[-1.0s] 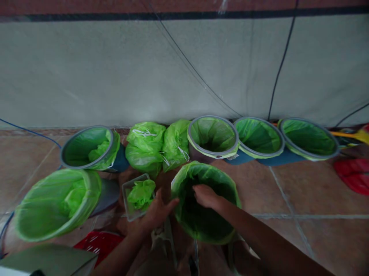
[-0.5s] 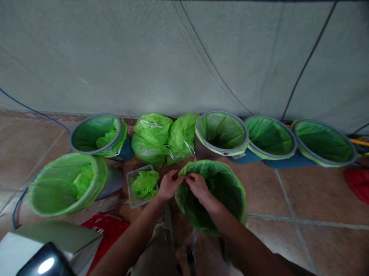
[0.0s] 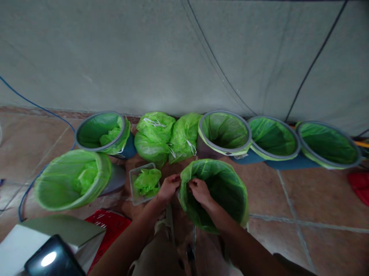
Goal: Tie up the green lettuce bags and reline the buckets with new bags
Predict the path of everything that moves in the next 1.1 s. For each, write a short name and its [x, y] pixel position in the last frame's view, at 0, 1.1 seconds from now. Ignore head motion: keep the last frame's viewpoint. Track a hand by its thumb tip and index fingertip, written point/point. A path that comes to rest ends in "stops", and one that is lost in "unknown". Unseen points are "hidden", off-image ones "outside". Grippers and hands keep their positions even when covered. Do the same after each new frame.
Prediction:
left hand: [185, 182]/[186, 178] [198, 170]/[198, 155]
right hand: [190, 182]/[187, 186] [199, 185]/[196, 179]

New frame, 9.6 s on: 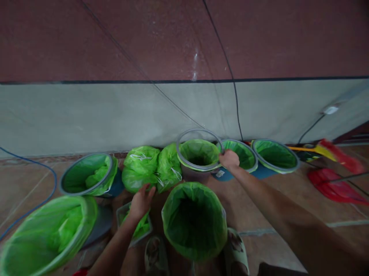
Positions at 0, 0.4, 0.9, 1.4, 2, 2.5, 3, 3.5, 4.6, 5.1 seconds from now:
gray plastic bucket ring: [199, 150] [201, 183] [198, 179] [162, 202] [197, 216] [197, 218] [196, 220] [195, 221] [196, 199] [196, 199]
left hand: [154, 189]/[152, 186] [165, 186]/[169, 189] [178, 178]/[171, 174] [154, 189]/[156, 187] [173, 200]/[172, 201] [166, 201]/[168, 198] [167, 208]/[168, 207] [166, 205]/[163, 203] [191, 177]/[195, 172] [182, 147]/[180, 146]
right hand: [221, 155]/[224, 157] [226, 178]/[228, 177] [224, 170]/[222, 171] [217, 150]/[217, 152] [217, 194]/[215, 191] [215, 195]/[214, 195] [215, 201]/[216, 201] [214, 194]/[214, 189] [218, 146]/[218, 143] [217, 170]/[213, 167]

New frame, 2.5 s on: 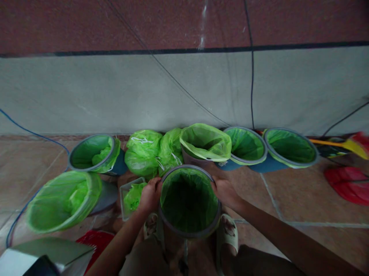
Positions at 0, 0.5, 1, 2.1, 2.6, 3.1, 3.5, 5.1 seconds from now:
gray plastic bucket ring: [190, 202] [189, 204] [188, 205] [191, 184] stops
light green bucket liner bag: [206, 143] [206, 143] [206, 143] [201, 142] [201, 144] [201, 144] [202, 142] [196, 145]
left hand: [161, 183]/[163, 181] [162, 190]/[164, 189] [161, 187]/[159, 185] [189, 163]/[194, 158] [183, 132]/[181, 131] [183, 134]/[182, 139] [182, 134]/[182, 140] [183, 140]/[184, 143]
right hand: [212, 183]/[211, 182] [211, 188]/[212, 188] [210, 181]/[212, 176] [222, 133]/[223, 129] [217, 158]/[213, 154] [221, 159]/[217, 155] [224, 157]/[219, 156] unknown

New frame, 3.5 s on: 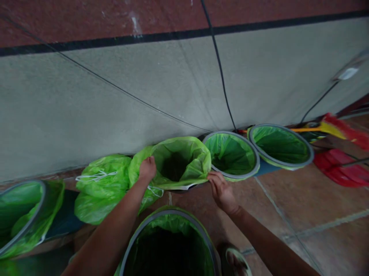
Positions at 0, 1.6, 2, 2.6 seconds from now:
left hand: [152, 157]/[155, 164] [153, 166]/[157, 168] [153, 169]/[146, 168] [168, 187]/[154, 165]

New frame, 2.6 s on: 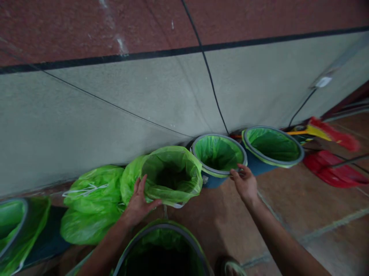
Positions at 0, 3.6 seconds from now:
left hand: [160, 198]/[146, 176] outside/[111, 270]
right hand: [232, 171]/[236, 167] [247, 209]/[243, 211]

